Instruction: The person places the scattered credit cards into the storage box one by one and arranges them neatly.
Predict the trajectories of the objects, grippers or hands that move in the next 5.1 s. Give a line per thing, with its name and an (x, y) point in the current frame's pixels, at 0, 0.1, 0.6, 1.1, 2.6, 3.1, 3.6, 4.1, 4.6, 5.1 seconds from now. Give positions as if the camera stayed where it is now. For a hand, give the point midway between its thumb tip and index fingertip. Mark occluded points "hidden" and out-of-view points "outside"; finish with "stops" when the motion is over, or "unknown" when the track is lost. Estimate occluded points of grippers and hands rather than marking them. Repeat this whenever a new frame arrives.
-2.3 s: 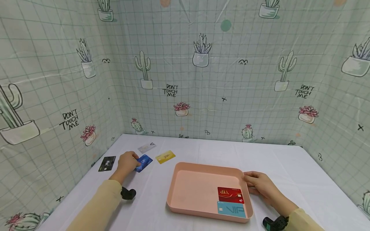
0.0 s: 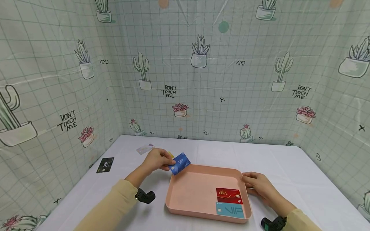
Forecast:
dark blue VIP card: (180, 164) (181, 164) (189, 168) (197, 177) (216, 179) (221, 180) (224, 182) stops
left hand: (175, 161) (177, 161) (185, 164) (194, 168) (206, 170) (212, 169) (219, 169) (219, 168) (207, 162) (187, 151)

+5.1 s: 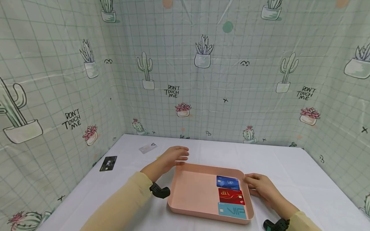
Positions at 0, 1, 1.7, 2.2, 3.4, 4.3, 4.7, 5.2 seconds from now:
yellow card: (167, 157) (168, 157) (167, 157) (166, 156) (171, 154) (184, 157) (189, 166) (191, 176)
left hand: (189, 151) (164, 152) (164, 157) (163, 158) (169, 152) (181, 154) (186, 161) (188, 169)

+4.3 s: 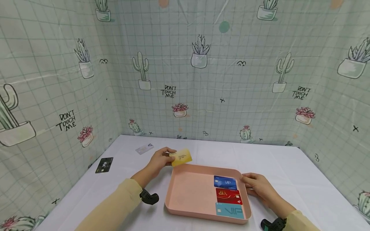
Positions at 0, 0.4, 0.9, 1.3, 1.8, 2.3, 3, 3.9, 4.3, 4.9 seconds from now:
yellow card: (181, 158) (186, 167) (188, 176) (189, 185) (187, 196) (185, 201) (182, 204) stops
left hand: (178, 155) (183, 162) (186, 169) (188, 177) (186, 186) (182, 192) (180, 196) stops

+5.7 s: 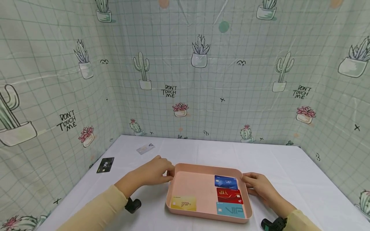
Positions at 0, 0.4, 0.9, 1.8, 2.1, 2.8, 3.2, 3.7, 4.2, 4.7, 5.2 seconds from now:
black VIP card: (105, 165) (105, 165) (105, 165) (105, 165) (106, 164) (108, 162) (111, 162) (115, 161) (131, 156) (151, 156) (164, 159)
left hand: (174, 178) (163, 172) (153, 170) (132, 164) (118, 160) (110, 163) (111, 164) (115, 163) (131, 160) (151, 159) (163, 162)

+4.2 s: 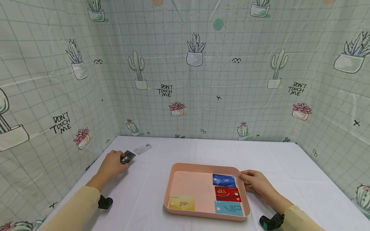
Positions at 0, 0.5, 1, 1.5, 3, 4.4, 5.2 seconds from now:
black VIP card: (127, 157) (147, 156) (160, 159) (168, 161) (185, 186) (183, 189) (183, 189)
left hand: (128, 160) (148, 159) (160, 162) (169, 164) (185, 188) (182, 192) (181, 192)

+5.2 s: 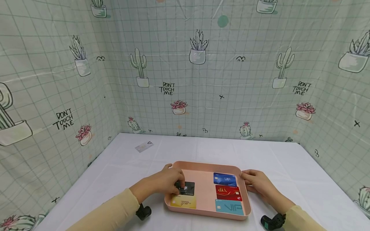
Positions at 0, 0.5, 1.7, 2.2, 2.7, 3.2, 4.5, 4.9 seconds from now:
silver-white card: (145, 146) (145, 146) (145, 146) (145, 146) (145, 145) (146, 145) (149, 148) (152, 148)
left hand: (182, 191) (182, 190) (154, 153) (141, 150) (143, 148) (147, 151) (146, 152) (149, 151)

